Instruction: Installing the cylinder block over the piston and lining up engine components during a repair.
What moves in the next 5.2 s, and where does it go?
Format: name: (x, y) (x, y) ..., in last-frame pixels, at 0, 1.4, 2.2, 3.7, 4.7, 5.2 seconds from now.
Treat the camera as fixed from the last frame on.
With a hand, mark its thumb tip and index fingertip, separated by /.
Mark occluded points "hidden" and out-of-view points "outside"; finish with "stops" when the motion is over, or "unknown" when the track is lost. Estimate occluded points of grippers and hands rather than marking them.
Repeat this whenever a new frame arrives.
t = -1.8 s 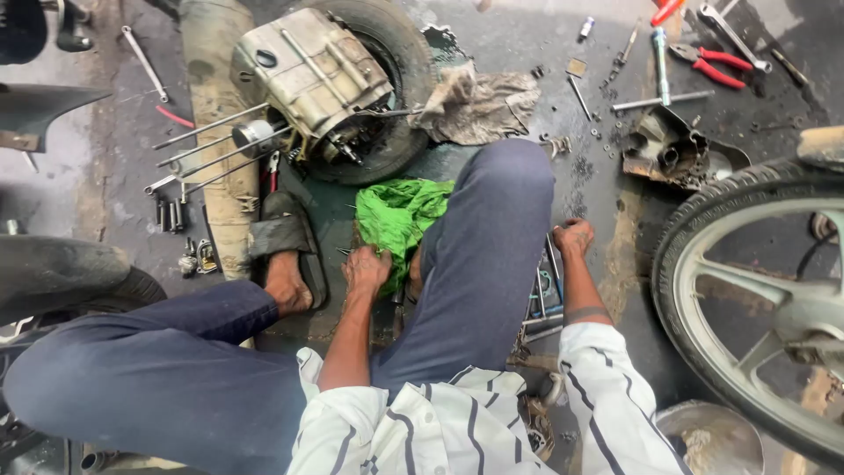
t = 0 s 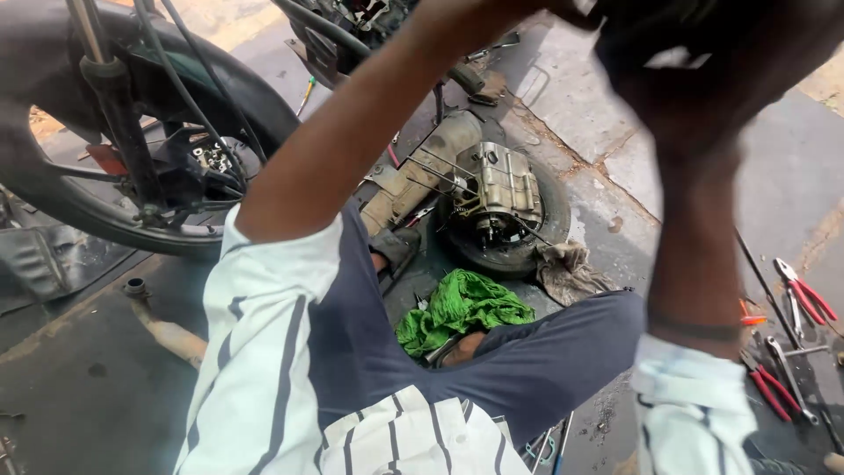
finned cylinder block: (679, 46) (425, 321) (423, 327) (423, 327) (421, 320) (418, 309)
engine crankcase with piston and studs: (501, 187) (501, 187) (510, 202) (511, 203) (502, 185) (505, 177)
left hand: (565, 133)/outside (422, 338)/(414, 280) (454, 269)/(467, 260) (431, 209)/(433, 196) (425, 325)/(411, 272) (429, 309)/(418, 268)
right hand: (595, 74)/outside (442, 288)/(441, 260) (550, 186)/(527, 198) (547, 207)/(538, 217) (488, 247)/(493, 234) (484, 227)/(490, 222)

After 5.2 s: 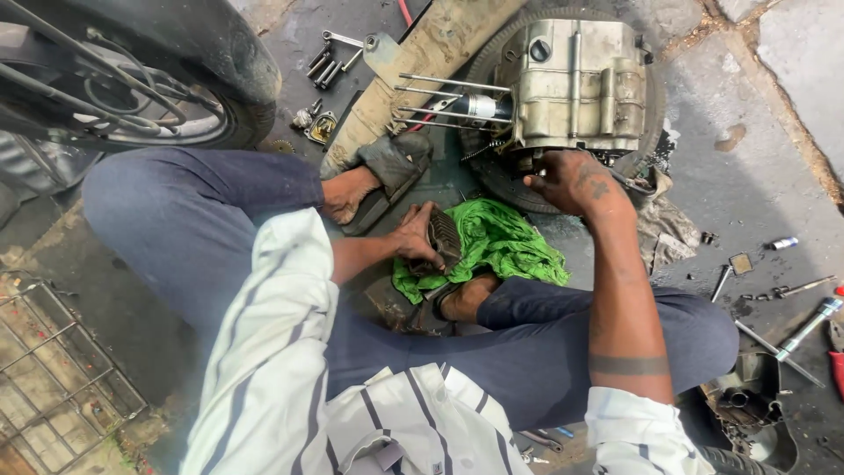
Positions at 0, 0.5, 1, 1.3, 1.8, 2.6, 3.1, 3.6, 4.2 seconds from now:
finned cylinder block: (437, 241) (404, 140) (380, 120) (385, 115) (393, 113) (389, 109) (399, 112) (397, 109) (402, 116)
engine crankcase with piston and studs: (578, 87) (610, 94) stops
left hand: (439, 266)/(434, 203) (405, 199)/(385, 97) (390, 162)/(366, 71) (390, 153)/(372, 64) (397, 155)/(391, 61) (397, 149)/(399, 61) (404, 149)/(406, 61) (395, 150)/(401, 72) (405, 153)/(414, 76)
right hand: (524, 177)/(538, 163) (453, 180)/(392, 186) (389, 149)/(382, 150) (387, 143)/(380, 143) (387, 147)/(379, 142) (389, 144)/(386, 137) (398, 141)/(389, 134) (396, 157)/(404, 146) (400, 155)/(408, 151)

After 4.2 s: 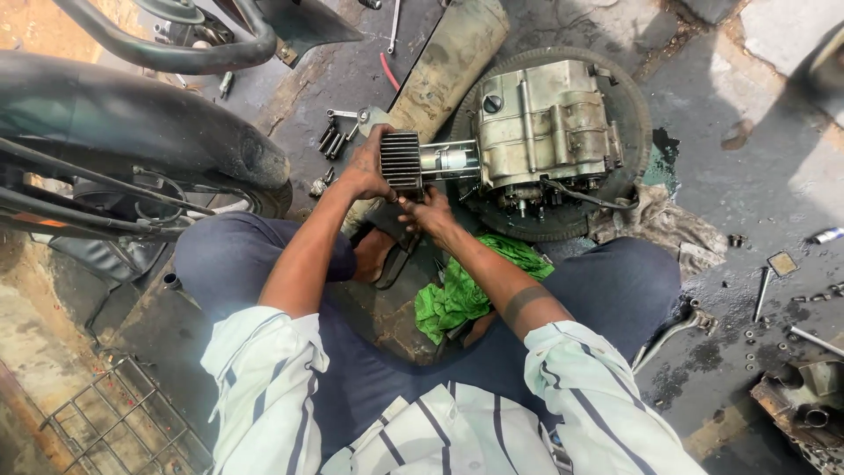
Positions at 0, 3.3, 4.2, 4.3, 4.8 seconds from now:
finned cylinder block: (401, 161) (320, 99) (372, 93) (375, 97) (382, 105)
left hand: (400, 196)/(392, 131) (294, 66)/(266, 56) (366, 151)/(373, 37) (370, 155)/(369, 38) (385, 156)/(376, 57)

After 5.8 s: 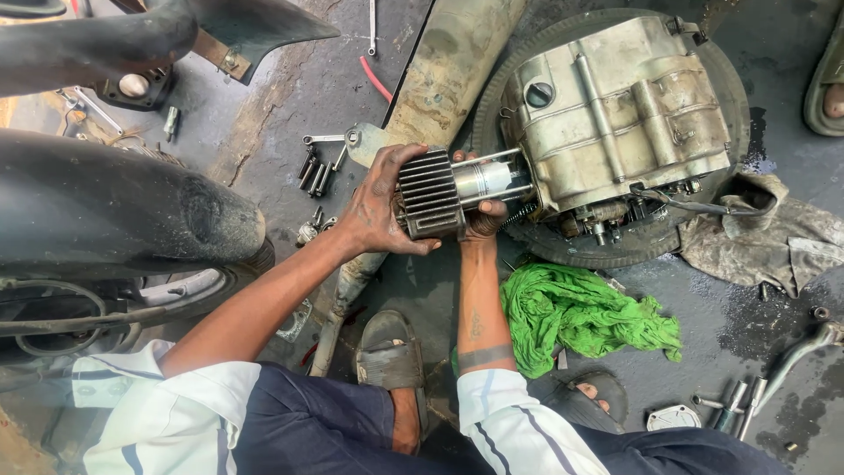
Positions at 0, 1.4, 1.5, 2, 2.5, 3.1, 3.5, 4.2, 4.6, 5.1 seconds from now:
left hand: (431, 246)/(421, 147) (446, 255)/(426, 150) (447, 255)/(427, 150) (443, 261)/(430, 150) (441, 264)/(429, 151) (442, 263)/(430, 148) (439, 262)/(431, 144) (409, 234)/(444, 124) (397, 202)/(476, 165) (407, 229)/(469, 128)
right hand: (481, 205)/(481, 161) (485, 206)/(477, 158) (485, 207)/(482, 154) (487, 208)/(485, 162) (488, 209)/(486, 164) (484, 206)/(476, 159) (505, 197)/(494, 157) (495, 224)/(482, 215) (498, 217)/(518, 203) (492, 218)/(516, 204)

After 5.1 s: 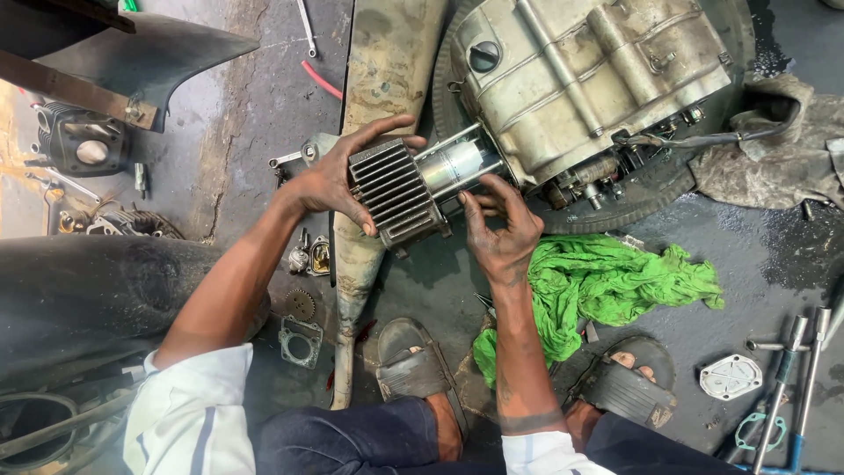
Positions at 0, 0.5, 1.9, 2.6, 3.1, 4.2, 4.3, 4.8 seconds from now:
left hand: (369, 234)/(408, 114) (416, 262)/(359, 110) (421, 247)/(370, 151) (417, 238)/(367, 138) (419, 243)/(380, 158) (413, 237)/(377, 152) stops
right hand: (461, 198)/(480, 178) (473, 194)/(457, 149) (457, 192)/(448, 143) (465, 183)/(450, 135) (459, 189)/(447, 143) (473, 196)/(484, 182) (470, 194)/(483, 172) (459, 190)/(471, 170)

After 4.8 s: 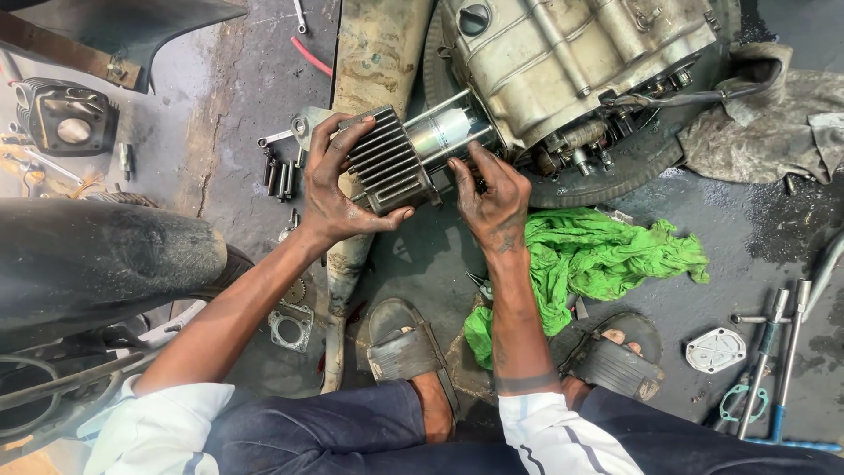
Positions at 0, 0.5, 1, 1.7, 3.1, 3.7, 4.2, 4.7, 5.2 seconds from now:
finned cylinder block: (388, 162) (388, 161) (391, 163) (388, 162) (405, 146) (399, 138) (402, 142) stops
left hand: (408, 213)/(373, 120) (405, 215)/(377, 121) (411, 218)/(379, 124) (407, 218)/(379, 124) (437, 213)/(377, 68) (431, 216)/(338, 80) (432, 220)/(391, 96) (436, 220)/(386, 104) (434, 221)/(387, 106)
right hand: (457, 164)/(470, 142) (456, 163)/(472, 142) (457, 166)/(473, 143) (456, 170)/(476, 144) (459, 153)/(443, 115) (459, 144)/(449, 93) (463, 150)/(453, 102) (471, 148)/(451, 101) (455, 154)/(441, 92)

